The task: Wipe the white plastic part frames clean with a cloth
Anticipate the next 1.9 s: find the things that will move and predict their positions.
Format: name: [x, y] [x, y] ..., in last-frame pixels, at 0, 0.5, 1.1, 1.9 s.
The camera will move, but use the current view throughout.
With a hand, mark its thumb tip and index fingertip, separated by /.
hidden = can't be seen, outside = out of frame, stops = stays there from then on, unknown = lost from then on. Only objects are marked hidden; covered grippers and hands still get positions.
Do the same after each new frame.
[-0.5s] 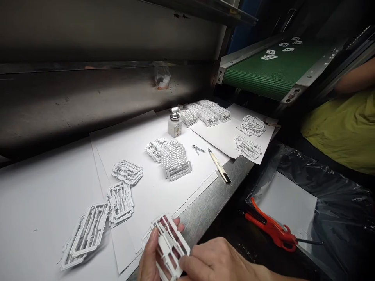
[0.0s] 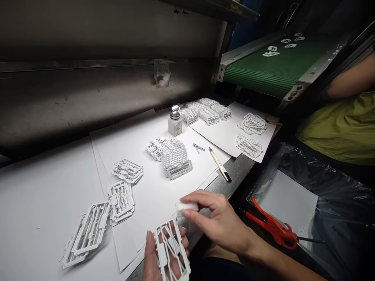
small white wiping cloth: [186, 207] [175, 206] outside [190, 255]
right hand: [186, 212]/[181, 201] [173, 211]/[167, 201] [181, 279]/[172, 276] [196, 262]/[185, 255]

